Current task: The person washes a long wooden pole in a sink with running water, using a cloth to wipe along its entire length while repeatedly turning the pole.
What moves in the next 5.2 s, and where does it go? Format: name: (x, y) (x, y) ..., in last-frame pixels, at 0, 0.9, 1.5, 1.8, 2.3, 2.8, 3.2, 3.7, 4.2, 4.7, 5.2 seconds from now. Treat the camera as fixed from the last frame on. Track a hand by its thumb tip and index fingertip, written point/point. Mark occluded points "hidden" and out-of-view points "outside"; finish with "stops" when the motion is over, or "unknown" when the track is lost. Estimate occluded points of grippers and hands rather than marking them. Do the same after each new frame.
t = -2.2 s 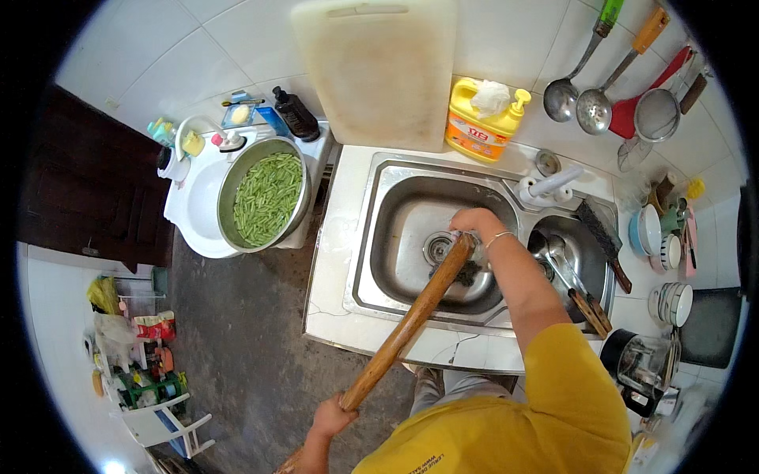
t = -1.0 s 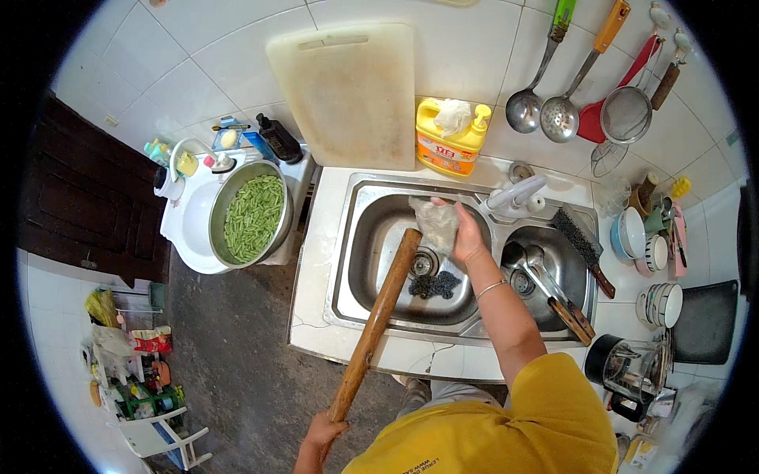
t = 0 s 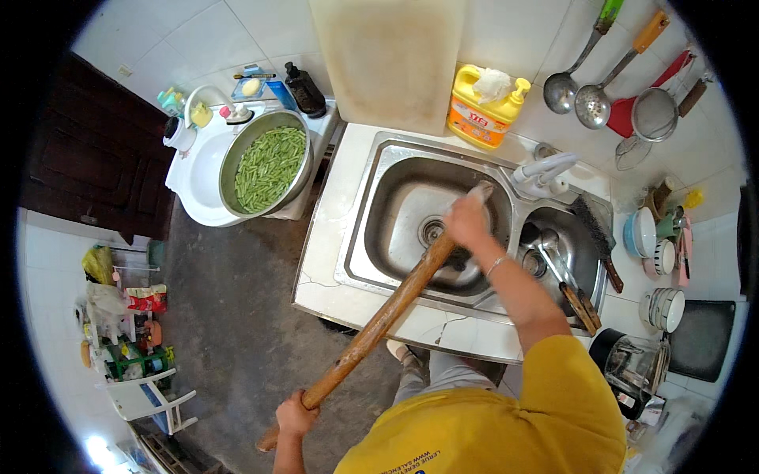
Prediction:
long wooden pole: (379, 322) (372, 317) (355, 314) (350, 311) (342, 309) (360, 305) (380, 312) (375, 320) (380, 317) stops
small whitish cloth: (477, 199) (426, 258) (433, 232) (423, 238) (361, 303) (405, 265) (450, 236) (455, 219) (468, 208) (444, 236) (398, 288)
left hand: (317, 407)/(304, 393) (302, 389)/(291, 379) (290, 387)/(283, 371) (282, 375)/(277, 363) (276, 359)/(272, 349) (284, 368)/(275, 355) (311, 389)/(300, 373) (316, 401)/(308, 383) stops
right hand: (446, 220)/(454, 217) (399, 281)/(401, 272) (404, 261)/(405, 238) (419, 243)/(427, 216) (360, 282)/(373, 281) (399, 260)/(415, 261) (450, 228)/(453, 222) (449, 220)/(457, 207) (455, 210)/(456, 210) (438, 222)/(446, 223) (395, 276)/(407, 271)

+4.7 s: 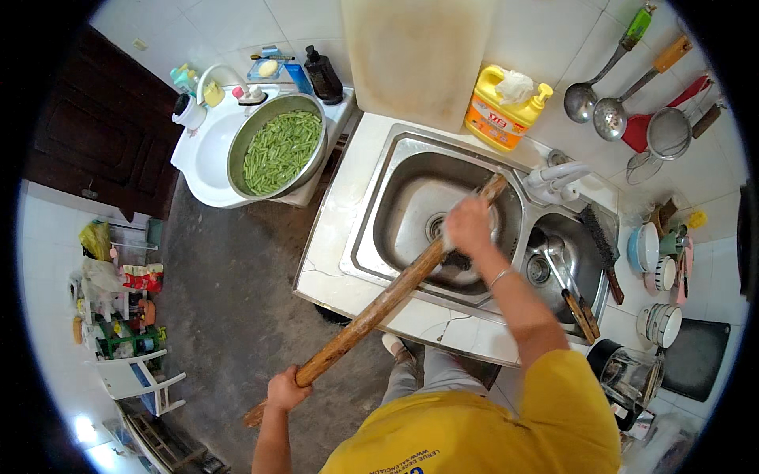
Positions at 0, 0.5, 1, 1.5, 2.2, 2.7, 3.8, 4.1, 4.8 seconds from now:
long wooden pole: (382, 306) (383, 309) (378, 315) (384, 315) (383, 292) (375, 302) (376, 307) (389, 297) (388, 291)
small whitish cloth: (452, 235) (403, 284) (409, 281) (465, 223) (471, 188) (390, 280) (387, 295) (486, 197) (480, 200)
left hand: (310, 387)/(301, 373) (311, 389)/(300, 375) (301, 381)/(293, 373) (305, 384)/(300, 377) (306, 382)/(291, 369) (305, 381)/(292, 369) (293, 381)/(280, 370) (299, 380)/(286, 370) (291, 380)/(277, 370)
right hand: (447, 220)/(454, 223) (401, 272)/(413, 267) (407, 267)/(418, 264) (453, 216)/(467, 215) (472, 183)/(476, 180) (392, 275)/(398, 267) (393, 282)/(398, 273) (484, 190)/(489, 190) (481, 195)/(485, 193)

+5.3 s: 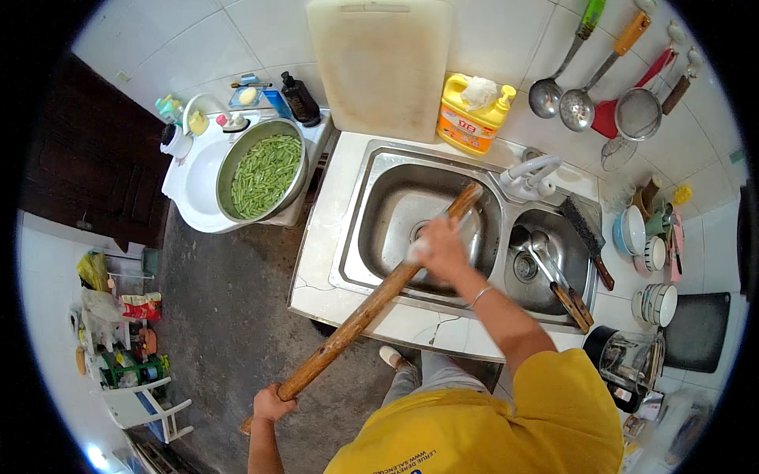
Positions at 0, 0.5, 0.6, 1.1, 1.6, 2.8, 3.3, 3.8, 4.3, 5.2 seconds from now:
long wooden pole: (368, 312) (374, 307) (374, 306) (358, 308) (363, 312) (348, 324) (367, 308) (371, 319) (364, 318) (376, 313)
small whitish cloth: (417, 250) (393, 275) (403, 270) (396, 274) (414, 236) (463, 208) (450, 215) (462, 200) (438, 215) (438, 195)
left hand: (296, 401)/(282, 392) (298, 384)/(288, 372) (298, 385)/(288, 374) (283, 369)/(276, 360) (304, 376)/(295, 364) (303, 384)/(297, 366) (319, 370)/(310, 349) (320, 409)/(317, 392) (311, 404)/(304, 390) (327, 414)/(318, 403)
right hand: (417, 255)/(423, 238) (391, 286)/(399, 269) (413, 266)/(418, 252) (395, 284)/(405, 257) (427, 233)/(419, 238) (444, 224)/(447, 214) (434, 239)/(431, 229) (468, 195)/(456, 198) (427, 210)/(436, 209) (437, 189)/(439, 191)

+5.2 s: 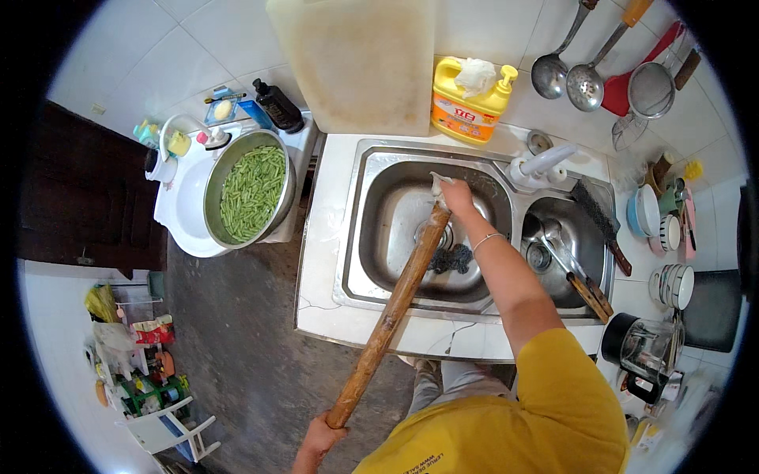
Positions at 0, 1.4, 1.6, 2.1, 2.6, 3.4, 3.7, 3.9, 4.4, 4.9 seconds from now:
long wooden pole: (387, 324) (364, 338) (354, 341) (337, 340) (317, 351) (280, 355) (288, 319) (293, 302) (326, 285) (327, 278)
small whitish cloth: (439, 188) (432, 241) (428, 244) (416, 243) (293, 374) (240, 373) (366, 261) (422, 225) (486, 204) (513, 188)
left hand: (348, 429)/(338, 417) (310, 414)/(296, 398) (292, 418)/(280, 408) (263, 431)/(243, 418) (207, 428)/(213, 427) (140, 430)/(135, 415) (106, 399)/(114, 391) (107, 376)/(117, 371) (252, 299)/(262, 290) (258, 289)/(269, 283)
right hand: (437, 182)/(439, 184) (429, 247)/(430, 240) (406, 265)/(407, 255) (410, 252)/(413, 245) (308, 375)/(294, 363) (265, 370)/(236, 355) (371, 263)/(370, 248) (416, 242)/(417, 217) (500, 190)/(503, 183) (502, 175)/(509, 165)

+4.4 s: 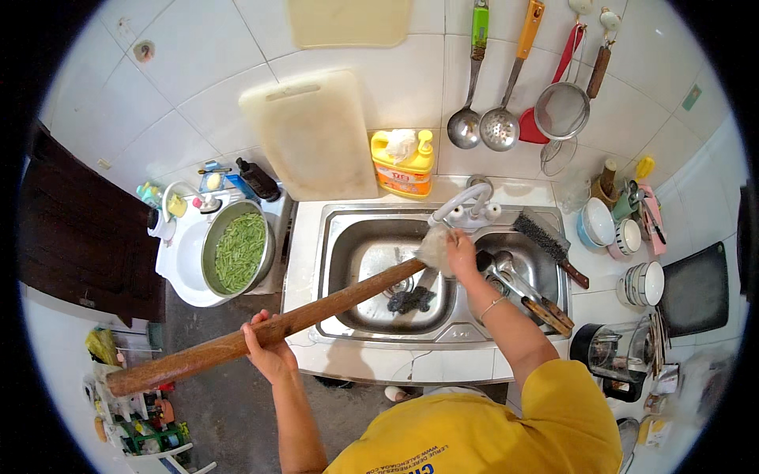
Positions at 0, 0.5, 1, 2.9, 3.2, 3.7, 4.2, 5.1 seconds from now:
long wooden pole: (296, 319) (298, 314) (298, 325) (313, 328) (319, 339) (319, 336) (325, 341) (320, 353)
small whitish cloth: (435, 249) (464, 231) (441, 246) (423, 272) (415, 250) (421, 239) (426, 233) (423, 255)
left hand: (241, 327)/(248, 322) (246, 320)/(255, 318) (201, 359)/(216, 354) (237, 340)/(252, 342) (203, 388)/(220, 386) (217, 394)/(233, 390) (219, 403)/(236, 397) (227, 408)/(243, 404)
right hand: (445, 235)/(450, 228) (452, 222)/(458, 211) (445, 233)/(445, 229) (406, 271)/(425, 262) (429, 242)/(419, 244) (422, 227)/(422, 232) (445, 241)/(439, 236) (420, 233)/(422, 235)

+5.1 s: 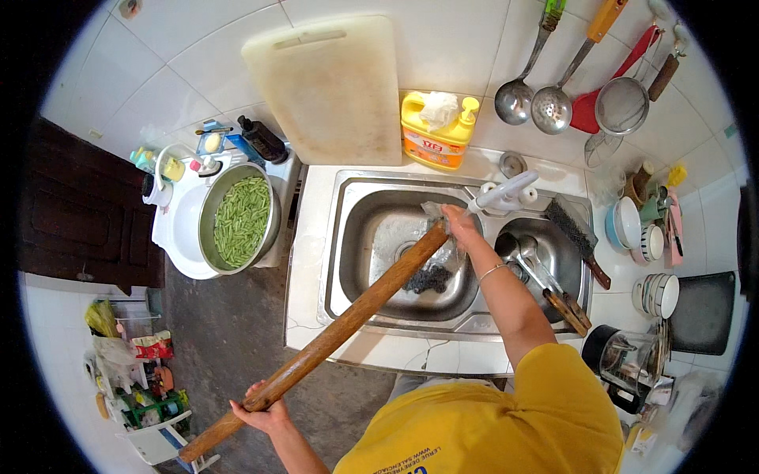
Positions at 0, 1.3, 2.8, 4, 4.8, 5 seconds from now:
long wooden pole: (328, 340) (309, 302) (329, 319) (320, 328) (323, 308) (319, 317)
small whitish cloth: (441, 231) (373, 258) (423, 234) (437, 221) (363, 274) (415, 249)
left hand: (230, 401)/(247, 396) (238, 318)/(256, 315) (211, 378)/(231, 369) (193, 408)/(211, 398) (223, 351)/(243, 340) (228, 360)/(244, 344)
right hand: (441, 208)/(441, 209) (391, 268)/(388, 255) (449, 216)/(432, 223) (446, 215)/(432, 215) (372, 273)/(369, 271) (414, 251)/(414, 252)

